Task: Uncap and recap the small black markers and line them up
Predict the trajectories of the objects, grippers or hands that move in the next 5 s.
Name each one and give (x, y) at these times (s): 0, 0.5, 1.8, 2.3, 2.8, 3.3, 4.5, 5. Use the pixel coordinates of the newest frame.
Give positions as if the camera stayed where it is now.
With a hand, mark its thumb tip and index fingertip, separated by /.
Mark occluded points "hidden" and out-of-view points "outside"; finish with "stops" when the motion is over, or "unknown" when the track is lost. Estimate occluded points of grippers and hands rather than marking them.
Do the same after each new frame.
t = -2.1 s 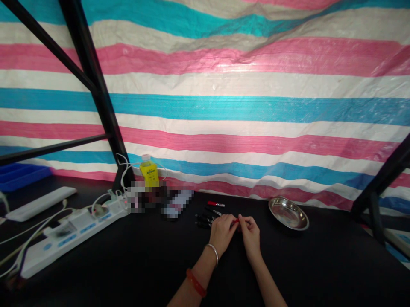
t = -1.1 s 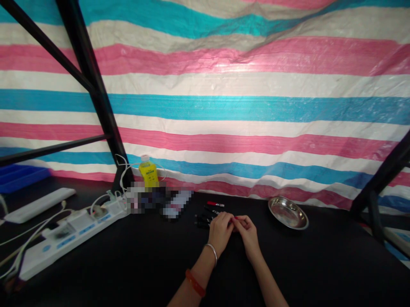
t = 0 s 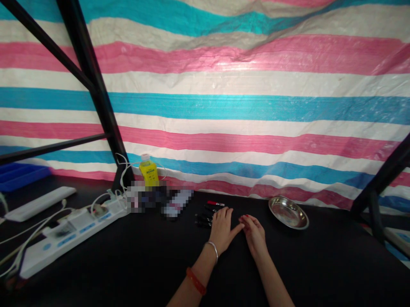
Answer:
red marker: (216, 204) (216, 204) (226, 203) (239, 218) (239, 220) (239, 220) (237, 218) (223, 212)
left hand: (241, 224)/(235, 211) (226, 216)/(223, 207) (222, 202)/(222, 202) (238, 221)/(241, 216) (236, 225)/(240, 220) (234, 225)/(239, 221) (232, 221)/(237, 218) (215, 213)/(216, 204)
right hand: (244, 216)/(247, 216) (250, 215)/(253, 216) (246, 214)/(251, 215) (251, 214)/(255, 213) (249, 215)/(253, 213) (248, 215)/(252, 213) (241, 219)/(244, 211) (233, 216)/(233, 214)

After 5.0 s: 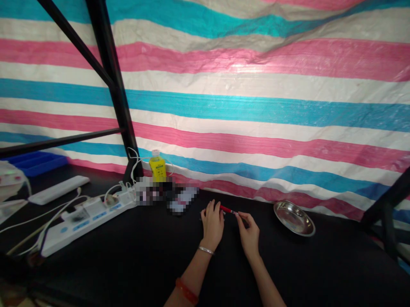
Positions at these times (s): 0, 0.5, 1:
red marker: (228, 211) (217, 208) (218, 211)
left hand: (219, 212)/(221, 203) (214, 211)/(210, 203) (218, 212)/(212, 203)
right hand: (237, 216)/(237, 214) (225, 210)/(225, 210) (227, 214)/(222, 211)

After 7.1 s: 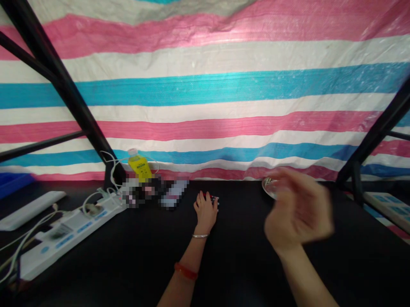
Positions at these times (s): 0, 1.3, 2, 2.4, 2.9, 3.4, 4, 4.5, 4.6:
small black marker: hidden hidden hidden hidden (212, 207) (212, 207) (213, 208) (220, 195) (220, 196)
left hand: (215, 199)/(208, 193) (218, 198)/(212, 191) (218, 197)/(209, 192) (216, 196)/(210, 191) (197, 190)/(200, 189) (197, 191)/(200, 190) (201, 191)/(203, 190) (203, 193)/(203, 186) (205, 193)/(205, 186)
right hand: (254, 184)/(251, 172) (204, 247)/(194, 223) (229, 200)/(228, 191) (227, 201)/(225, 194) (229, 200)/(225, 194) (216, 215)/(217, 210) (218, 212)/(217, 209) (225, 200)/(224, 202) (225, 200)/(224, 202)

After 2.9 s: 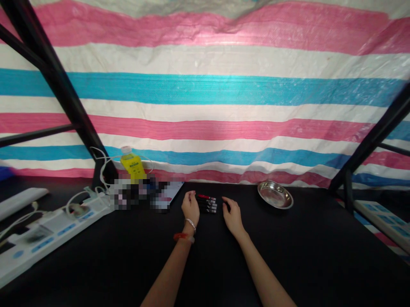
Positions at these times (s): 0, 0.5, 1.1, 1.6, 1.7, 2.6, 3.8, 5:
small black marker: (208, 211) (208, 211) (208, 212) (215, 198) (215, 200) (217, 206) (222, 206) hidden
left hand: (192, 193)/(195, 192) (192, 193)/(195, 192) (196, 193)/(198, 193) (198, 196)/(198, 189) (201, 197)/(200, 189) (212, 206)/(217, 198) (217, 208)/(222, 202) (216, 204)/(214, 210)
right hand: (225, 203)/(221, 197) (211, 219)/(212, 214) (213, 216)/(211, 213) (220, 204)/(219, 206) (220, 204)/(220, 206) (219, 201)/(223, 216) (224, 199)/(224, 208) (216, 211)/(217, 218)

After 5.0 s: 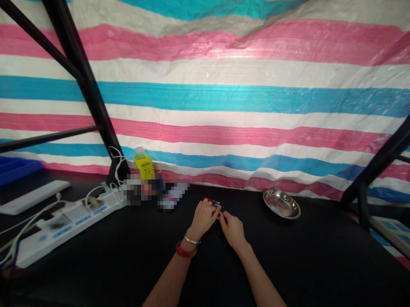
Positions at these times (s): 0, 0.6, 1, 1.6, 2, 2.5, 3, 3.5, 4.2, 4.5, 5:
small black marker: (211, 210) (211, 210) (211, 210) (211, 210) (211, 210) (211, 210) (211, 210) (211, 212) (213, 210) (218, 208) (227, 197)
left hand: (220, 207)/(218, 214) (223, 209)/(215, 215) (225, 209)/(222, 216) (223, 208)/(220, 217) (206, 198)/(208, 203) (194, 199)/(195, 197) (194, 199)/(196, 198) (196, 199)/(197, 198) (199, 197)/(200, 196) (211, 201)/(212, 196) (218, 206)/(215, 193)
right hand: (219, 214)/(221, 222) (232, 211)/(230, 213) (236, 209)/(234, 211) (234, 212)/(232, 211) (235, 213)/(232, 211) (219, 218)/(220, 216) (219, 218)/(217, 214) (223, 216)/(218, 213) (220, 213)/(219, 211) (222, 208)/(224, 211) (230, 205)/(231, 203)

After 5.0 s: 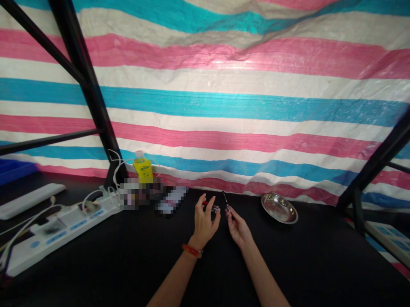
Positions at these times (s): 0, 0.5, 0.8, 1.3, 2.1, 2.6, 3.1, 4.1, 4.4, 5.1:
small black marker: (226, 201) (225, 213) (233, 216) (235, 216) hidden hidden hidden (239, 217) stops
left hand: (217, 211)/(214, 197) (219, 214)/(227, 210) (212, 211)/(217, 211) (211, 214)/(216, 214) (212, 216)/(217, 216) (211, 215)/(218, 215) (202, 207)/(205, 204) (199, 209)/(200, 204) (199, 208)/(200, 204) (203, 205)/(205, 202)
right hand: (229, 210)/(230, 207) (227, 211)/(226, 210) (234, 210)/(233, 206) (238, 211)/(233, 210) (240, 210)/(237, 207) (240, 212)/(237, 207) (236, 212)/(236, 208) (221, 221)/(217, 215) (221, 217)/(219, 212) (219, 215)/(219, 207)

